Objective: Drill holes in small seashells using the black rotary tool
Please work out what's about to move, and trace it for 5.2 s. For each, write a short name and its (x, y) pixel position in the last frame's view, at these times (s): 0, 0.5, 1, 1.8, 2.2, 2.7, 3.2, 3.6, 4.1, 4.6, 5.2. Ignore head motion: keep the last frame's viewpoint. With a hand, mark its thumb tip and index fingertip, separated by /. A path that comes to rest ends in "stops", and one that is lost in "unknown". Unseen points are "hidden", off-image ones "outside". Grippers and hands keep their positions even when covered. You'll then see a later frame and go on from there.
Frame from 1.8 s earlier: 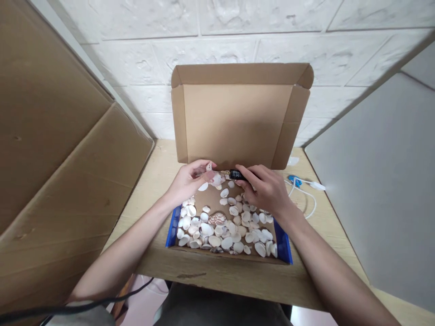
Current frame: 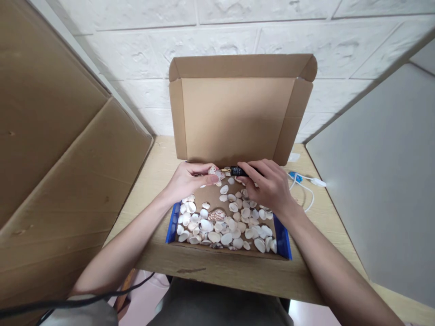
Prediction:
black rotary tool: (239, 171) (234, 175) stops
left hand: (220, 178)/(217, 180) (221, 181)/(222, 167) (222, 184)/(222, 173) (221, 183)/(222, 174) (223, 182)/(221, 163) (223, 179)/(221, 165) (223, 181)/(221, 170) (224, 181)/(221, 167) (220, 181)/(218, 171) stops
right hand: (240, 175)/(238, 166) (235, 182)/(231, 168) (234, 183)/(230, 168) (232, 184)/(227, 169) (234, 181)/(229, 165) (235, 181)/(230, 165) (236, 181)/(233, 170) stops

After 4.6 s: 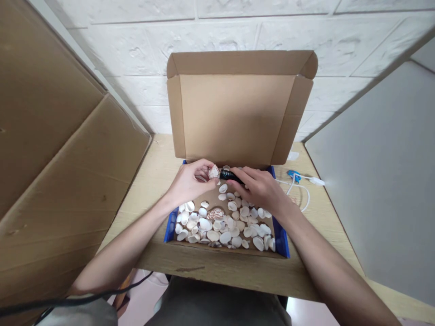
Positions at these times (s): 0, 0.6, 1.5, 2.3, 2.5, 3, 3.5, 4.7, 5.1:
black rotary tool: (229, 175) (232, 174) (236, 171) (236, 170) (236, 170) (237, 170) (233, 175) (235, 170) (235, 170)
left hand: (218, 180)/(217, 172) (219, 172)/(217, 170) (216, 172)/(220, 159) (215, 171)/(220, 162) (215, 173)/(220, 166) (215, 177)/(220, 174) (220, 180)/(219, 176) (217, 170)/(215, 162) (219, 174)/(217, 164)
right hand: (230, 181)/(231, 171) (233, 180)/(232, 169) (237, 177)/(235, 166) (239, 175)/(234, 164) (238, 174)/(234, 165) (240, 172)/(236, 165) (236, 179)/(232, 170) (237, 176)/(233, 164) (237, 175)/(233, 165)

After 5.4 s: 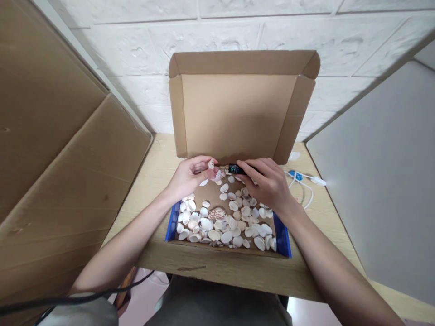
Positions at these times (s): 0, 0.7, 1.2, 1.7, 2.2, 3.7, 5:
small speckled white seashell: (211, 165) (212, 167) (213, 167) (213, 168) (212, 167) (212, 169) (218, 171)
left hand: (219, 172)/(217, 164) (220, 173)/(220, 169) (220, 175)/(220, 169) (221, 175)/(220, 173) (219, 175)/(220, 171) (219, 176)/(220, 171) (223, 181)/(225, 172)
right hand: (240, 174)/(235, 164) (240, 174)/(234, 163) (241, 173)/(235, 164) (241, 174)/(236, 164) (238, 177)/(235, 164) (240, 177)/(237, 167) (233, 182)/(228, 170)

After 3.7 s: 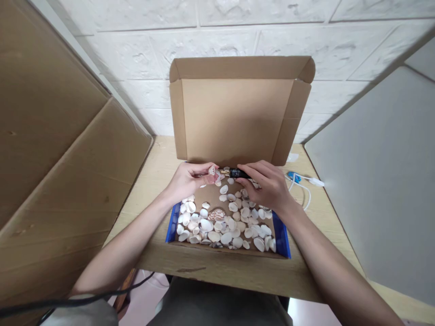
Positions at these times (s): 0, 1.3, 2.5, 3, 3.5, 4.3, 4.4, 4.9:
left hand: (219, 178)/(220, 172) (222, 183)/(225, 173) (221, 177)/(223, 170) (213, 162)/(218, 159) (215, 166)/(218, 158) (215, 170)/(217, 156) (215, 170)/(216, 154) (218, 174)/(220, 160)
right hand: (240, 178)/(236, 168) (233, 184)/(228, 172) (237, 180)/(234, 171) (241, 172)/(239, 161) (241, 173)/(237, 161) stops

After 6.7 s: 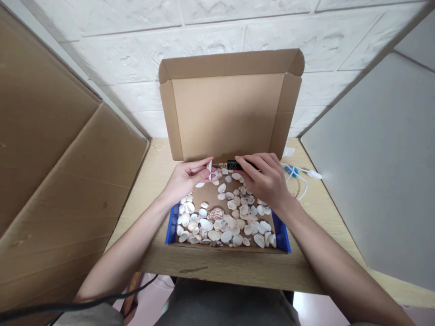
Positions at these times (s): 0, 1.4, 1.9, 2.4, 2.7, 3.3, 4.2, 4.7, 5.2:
right hand: (240, 168)/(235, 160) (236, 171)/(236, 163) (236, 173)/(237, 168) (239, 169)/(234, 160) stops

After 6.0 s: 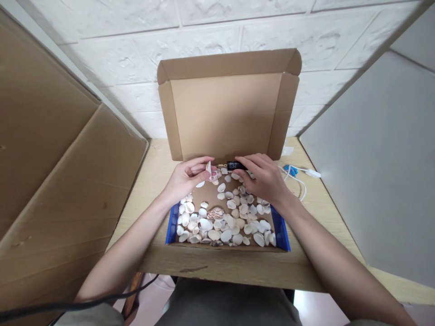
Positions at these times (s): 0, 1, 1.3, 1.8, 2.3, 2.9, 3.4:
black rotary tool: (235, 166) (235, 164) (235, 164) (235, 164) (229, 172) (228, 172) (234, 163)
left hand: (214, 173)/(214, 160) (211, 170)/(214, 158) (209, 170)/(213, 157) (209, 169)/(212, 155) (218, 180)/(218, 164) (216, 177)/(216, 160) (210, 169)/(210, 153)
right hand: (235, 170)/(234, 160) (236, 169)/(235, 158) (236, 168)/(236, 158) (236, 169)/(235, 159) (230, 180)/(227, 166) (231, 178)/(227, 165) (238, 167)/(234, 157)

